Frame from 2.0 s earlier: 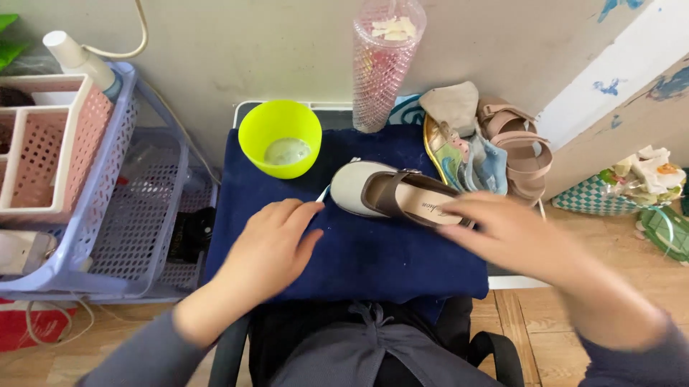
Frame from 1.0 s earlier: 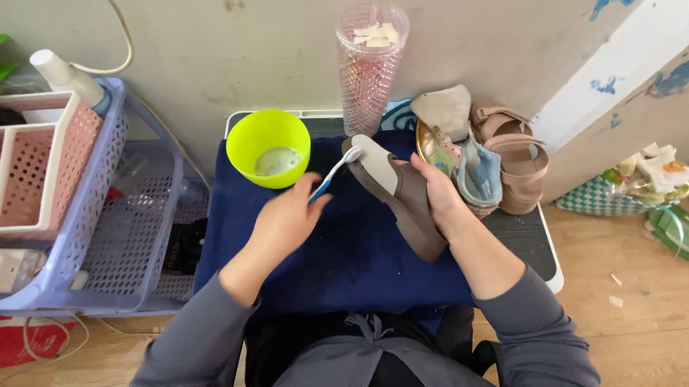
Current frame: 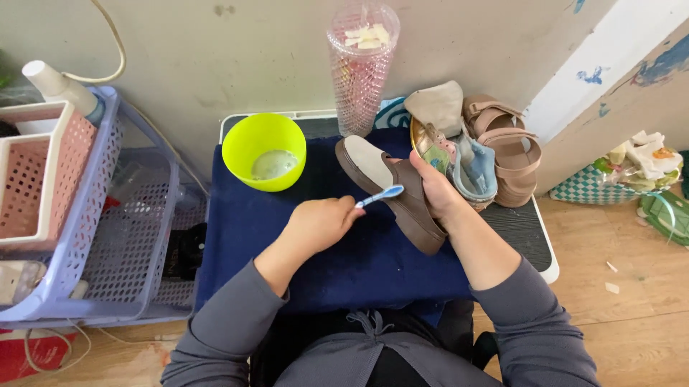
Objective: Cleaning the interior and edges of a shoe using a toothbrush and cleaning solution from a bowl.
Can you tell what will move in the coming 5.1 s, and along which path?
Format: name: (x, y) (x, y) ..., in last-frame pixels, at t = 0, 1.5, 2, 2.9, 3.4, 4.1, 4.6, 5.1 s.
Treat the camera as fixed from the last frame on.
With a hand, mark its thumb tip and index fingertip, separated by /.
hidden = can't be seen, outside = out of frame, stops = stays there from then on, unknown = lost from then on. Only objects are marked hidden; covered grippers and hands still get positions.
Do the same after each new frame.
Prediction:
blue and white toothbrush: (372, 199) (248, 148) (283, 155) (346, 166) (385, 211) (362, 187) (336, 160) (333, 156)
left hand: (354, 206)/(340, 211) (229, 153)/(224, 150) (258, 145)/(259, 150) (335, 191)/(322, 196) (360, 222)/(349, 223) (345, 199)/(335, 204) (331, 182)/(321, 192) (328, 176)/(323, 188)
right hand: (411, 152)/(384, 160) (415, 146)/(383, 159) (412, 142)/(381, 155) (412, 141)/(393, 150) (416, 144)/(394, 155) (409, 142)/(399, 154) (416, 143)/(390, 157) (406, 148)/(384, 166)

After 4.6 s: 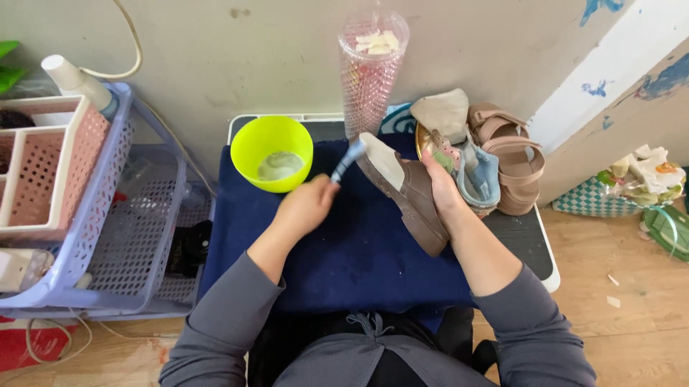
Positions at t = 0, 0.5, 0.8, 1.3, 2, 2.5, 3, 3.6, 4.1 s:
blue and white toothbrush: (344, 164) (341, 160) (349, 169) (348, 167) (358, 180) (394, 235) (386, 231) (387, 230) (382, 212)
left hand: (338, 185)/(329, 195) (336, 180)/(330, 191) (339, 184)/(334, 195) (343, 191)/(333, 200) (350, 205)/(340, 211) (373, 239)/(360, 241) (369, 236)/(357, 237) (368, 234)/(354, 236) (363, 221)/(352, 226)
right hand: (423, 150)/(397, 162) (413, 155)/(391, 172) (415, 153)/(390, 170) (418, 146)/(413, 153) (414, 148)/(406, 151) (418, 150)/(402, 158) (419, 150)/(401, 161) stops

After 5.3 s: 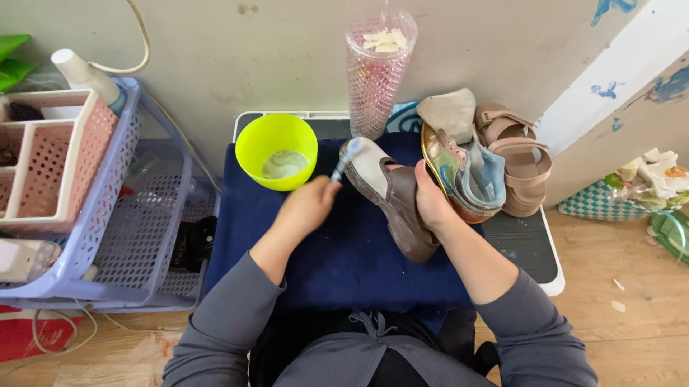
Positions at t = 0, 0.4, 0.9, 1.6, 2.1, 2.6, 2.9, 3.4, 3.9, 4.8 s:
blue and white toothbrush: (343, 164) (367, 190) (348, 165) (374, 196) (371, 195) (391, 218) (385, 205) (342, 164) (361, 181) (344, 173)
left hand: (339, 187)/(332, 197) (349, 200)/(343, 208) (343, 191)/(338, 201) (364, 215)/(355, 222) (361, 214)/(350, 221) (370, 225)/(358, 230) (365, 214)/(356, 220) (340, 187)/(333, 200) (351, 198)/(345, 210) (341, 188)/(335, 199)
right hand: (421, 156)/(386, 173) (426, 155)/(393, 173) (430, 155)/(394, 165) (429, 153)/(394, 172) (426, 153)/(393, 168) (434, 155)/(395, 169) (441, 157)/(391, 168) (431, 164)/(379, 170) (406, 171)/(374, 180) (381, 181)/(372, 174)

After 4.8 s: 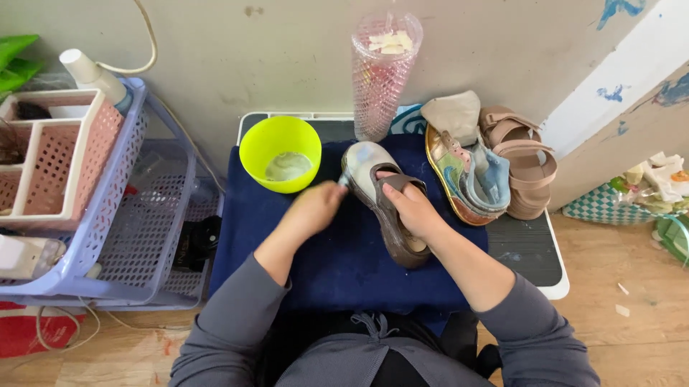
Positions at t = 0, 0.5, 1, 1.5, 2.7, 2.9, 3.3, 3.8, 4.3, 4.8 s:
brown and cream strap shoe: (388, 201) (388, 201) (387, 200) (388, 199) (406, 192) stops
blue and white toothbrush: (349, 174) (360, 178) (343, 160) (345, 168) (364, 182) (383, 214) (388, 216) (367, 187) (378, 195) (403, 229)
left hand: (345, 190)/(339, 200) (348, 191)/(345, 201) (341, 184)/(338, 195) (345, 188)/(341, 201) (354, 204)/(348, 212) (364, 221)/(358, 225) (370, 223)/(361, 230) (357, 206)/(349, 214) (366, 214)/(353, 221) (381, 235)/(366, 238)
right hand: (386, 183)/(376, 176) (385, 189)/(378, 175) (385, 192)/(377, 176) (389, 190)/(380, 174) (424, 170)/(408, 160) (426, 170)/(409, 160) (426, 168)/(410, 159) stops

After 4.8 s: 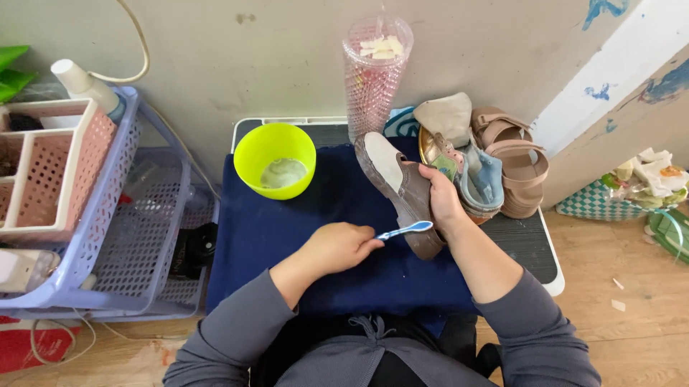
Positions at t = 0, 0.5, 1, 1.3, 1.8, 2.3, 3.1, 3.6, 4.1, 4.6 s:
brown and cream strap shoe: (402, 193) (397, 195) (395, 197) (393, 199) (389, 198) (379, 201) (379, 205) (392, 188) (408, 166) (405, 169)
blue and white toothbrush: (398, 231) (361, 181) (357, 180) (345, 169) (355, 181) (345, 177) (264, 154) (280, 155) (341, 125) (371, 124)
left hand: (376, 237)/(361, 241) (353, 201)/(342, 209) (349, 198)/(338, 208) (341, 191)/(331, 202) (347, 195)/(339, 204) (342, 192)/(335, 202) (247, 169)/(246, 166) (257, 143)/(256, 152) (314, 154)/(321, 132) (339, 165)/(363, 143)
right hand: (419, 166)/(402, 161) (414, 168)/(395, 164) (410, 168)/(389, 164) (397, 179)/(387, 167) (385, 199)/(386, 172) (377, 207)/(371, 183) (369, 194)/(366, 176) (401, 180)/(396, 155) (402, 196)/(411, 159) (401, 204)/(413, 168)

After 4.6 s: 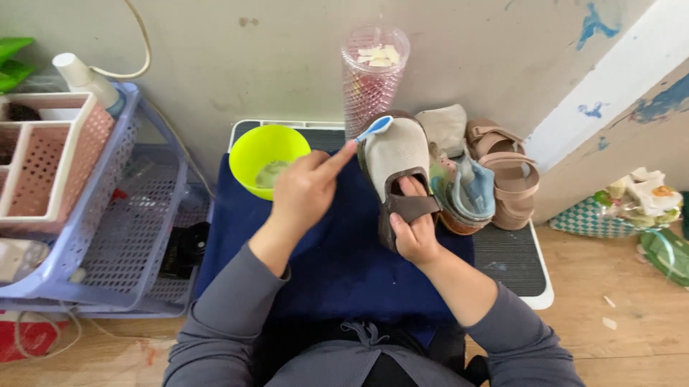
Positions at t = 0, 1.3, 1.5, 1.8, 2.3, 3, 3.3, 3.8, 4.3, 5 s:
brown and cream strap shoe: (399, 178) (395, 178) (390, 177) (392, 177) (399, 178) (406, 178) (408, 177) (400, 179) (411, 193) (403, 199)
blue and white toothbrush: (366, 133) (370, 149) (361, 133) (361, 142) (378, 155) (383, 157) (384, 157) (360, 139) (377, 156) (378, 169)
left hand: (333, 172)/(357, 152) (337, 185)/(361, 160) (335, 181)/(358, 153) (337, 186)/(360, 159) (341, 189)/(360, 162) (350, 192)/(369, 167) (348, 192)/(370, 170) (336, 182)/(354, 155) (352, 189)/(367, 166) (347, 198)/(369, 171)
right hand: (394, 213)/(407, 178) (379, 217)/(389, 180) (370, 216)/(379, 188) (369, 210)/(381, 190) (398, 211)/(402, 174) (407, 202)/(412, 168) (406, 202)/(413, 167) (402, 203)/(406, 168) (424, 180)/(412, 158) (417, 180)/(402, 165)

